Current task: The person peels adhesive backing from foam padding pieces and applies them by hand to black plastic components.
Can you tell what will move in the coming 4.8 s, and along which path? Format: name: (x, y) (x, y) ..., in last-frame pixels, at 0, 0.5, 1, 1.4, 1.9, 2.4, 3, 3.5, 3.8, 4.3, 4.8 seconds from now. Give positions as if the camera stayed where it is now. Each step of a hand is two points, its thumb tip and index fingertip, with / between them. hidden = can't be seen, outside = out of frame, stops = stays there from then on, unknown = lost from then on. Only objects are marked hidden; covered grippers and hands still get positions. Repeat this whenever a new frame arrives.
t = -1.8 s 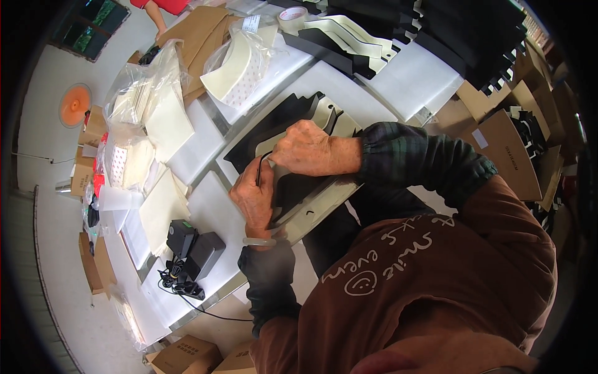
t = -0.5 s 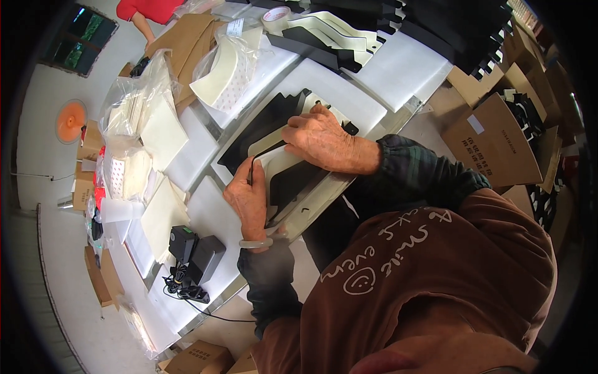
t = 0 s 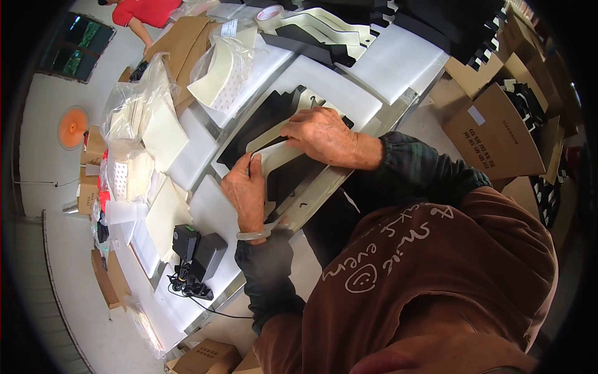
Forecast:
cream foam padding strip: (278, 155) (287, 140) (285, 144) (271, 133) (273, 134) (271, 134) stops
left hand: (258, 154)/(250, 154) (254, 156)/(251, 145) (254, 163)/(254, 150) (248, 154)/(244, 143) (251, 156)/(247, 148) (248, 157)/(245, 147) (251, 156)/(246, 148) (250, 157)/(245, 149) (251, 157)/(245, 149) (249, 157)/(244, 150) (247, 155)/(241, 144)
right hand: (294, 143)/(291, 133) (319, 120)/(312, 111) (317, 138)/(315, 128) (301, 123)/(297, 113) (305, 121)/(301, 107) (304, 124)/(298, 112) (302, 124)/(297, 114) (299, 123)/(299, 112) (297, 122)/(301, 113) (298, 123)/(304, 119) (300, 131)/(301, 126)

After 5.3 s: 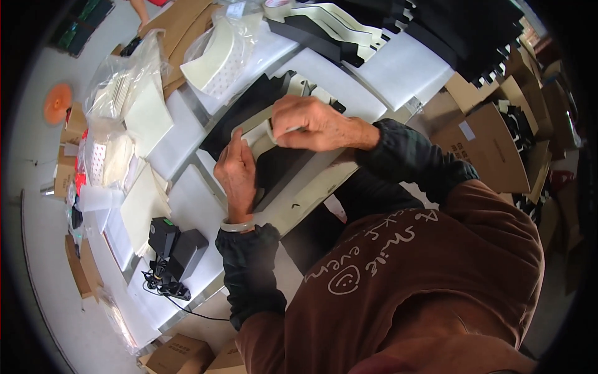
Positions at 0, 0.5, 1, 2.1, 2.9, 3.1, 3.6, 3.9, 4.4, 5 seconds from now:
cream foam padding strip: (259, 138) (253, 138) (262, 128) (263, 130) (265, 129) (264, 129) (265, 127) (266, 126) (267, 124) (278, 115)
left hand: (242, 143)/(238, 129) (244, 141)/(240, 127) (242, 139)/(239, 125) (241, 138)/(238, 125) (241, 138)/(236, 131) (240, 137)/(236, 131) (243, 136)/(238, 130) (245, 133)/(240, 126) (243, 134)/(239, 128) (273, 117)/(270, 107)
right hand: (279, 144)/(287, 137) (265, 143)/(264, 134) (276, 130)/(284, 104) (289, 119)/(290, 110) (286, 121)/(294, 109) (284, 119)/(290, 106) (285, 115)/(294, 107) (285, 114)/(297, 107) (285, 112)/(296, 101) (292, 111)/(298, 105)

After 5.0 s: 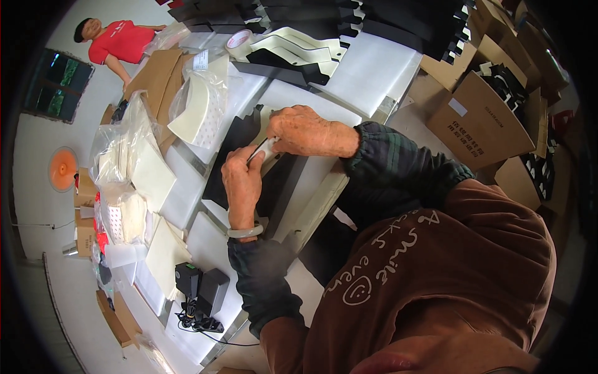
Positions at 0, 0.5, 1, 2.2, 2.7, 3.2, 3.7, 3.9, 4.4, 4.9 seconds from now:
cream foam padding strip: (264, 151) (269, 147) (269, 163) (282, 174) (280, 176) (275, 173) (276, 172) (278, 170) (274, 169) (273, 172)
left hand: (261, 154)/(256, 146) (259, 154)/(253, 147) (257, 176)/(255, 159) (297, 168)/(278, 159) (294, 167)/(282, 167) (294, 161)/(279, 161) (293, 159)/(283, 160) (294, 157)/(284, 160) (293, 150)/(284, 155) (279, 182)/(269, 176)
right hand: (276, 145)/(281, 137) (284, 138)/(280, 130) (295, 145)/(288, 144) (311, 163)/(306, 159) (311, 160)/(302, 157) (308, 161)/(304, 153) (309, 165)/(303, 155) (308, 158)/(302, 144) (301, 160)/(299, 159) (297, 149)/(294, 145)

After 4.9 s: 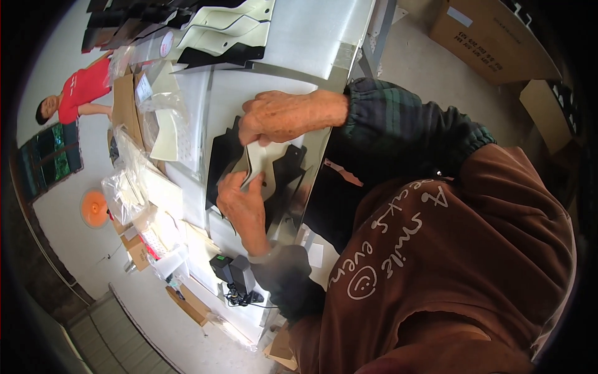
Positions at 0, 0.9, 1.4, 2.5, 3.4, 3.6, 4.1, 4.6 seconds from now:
cream foam padding strip: (254, 163) (251, 176) (256, 171) (244, 190) (247, 173) stops
left hand: (259, 177)/(248, 174) (255, 176)/(243, 172) (254, 177)/(244, 176) (246, 205)/(242, 210) (184, 154)/(175, 150) (189, 149)/(169, 148) (188, 153)/(171, 155) (194, 152)/(177, 144)
right hand: (263, 139)/(257, 137) (267, 165)/(258, 158) (264, 157)/(262, 152) (267, 156)/(249, 161) (186, 151)/(181, 149) (184, 148)/(181, 145) (184, 152)/(182, 149) (167, 136)/(171, 136)

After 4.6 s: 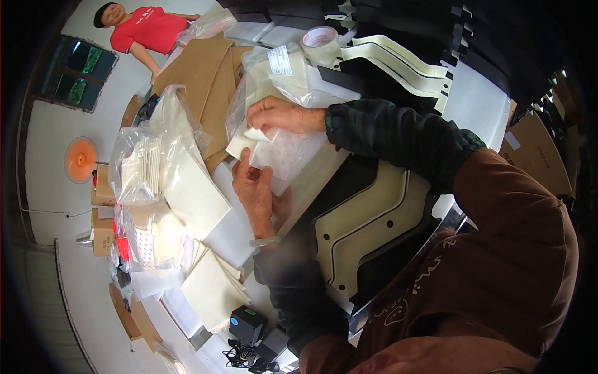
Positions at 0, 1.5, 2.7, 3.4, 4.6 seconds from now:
cream foam padding strip: (259, 134) (233, 110) (455, 225) (491, 226) (373, 223)
left hand: (267, 170)/(249, 149) (270, 137)/(251, 129) (407, 203)/(397, 170) (471, 255)/(476, 235) (302, 289)/(286, 285)
right hand: (254, 131)/(257, 135) (229, 101)/(228, 102) (489, 192)/(485, 190) (556, 173)/(519, 153) (449, 166)/(443, 151)

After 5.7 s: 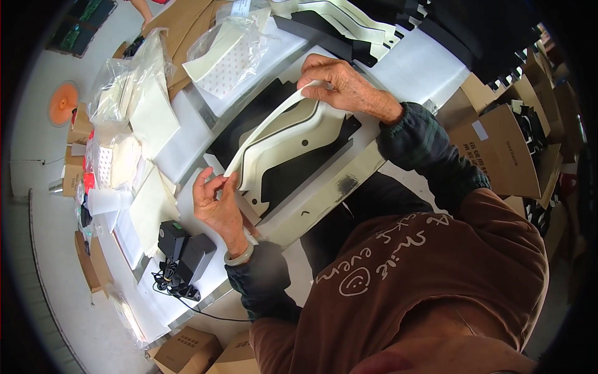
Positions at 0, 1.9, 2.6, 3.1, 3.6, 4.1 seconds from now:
cream foam padding strip: (264, 122) (269, 128) (271, 128) (273, 127) (272, 129) (274, 133)
left hand: (233, 175)/(212, 168) (233, 168)/(224, 165) (239, 152)/(227, 143) (241, 144)/(227, 150) (242, 138)/(228, 139) (245, 139)/(229, 139)
right hand: (303, 97)/(298, 89) (304, 104)/(311, 100) (303, 108)/(317, 101) (301, 113)/(319, 105) (299, 117)/(316, 104) (301, 127)/(320, 110)

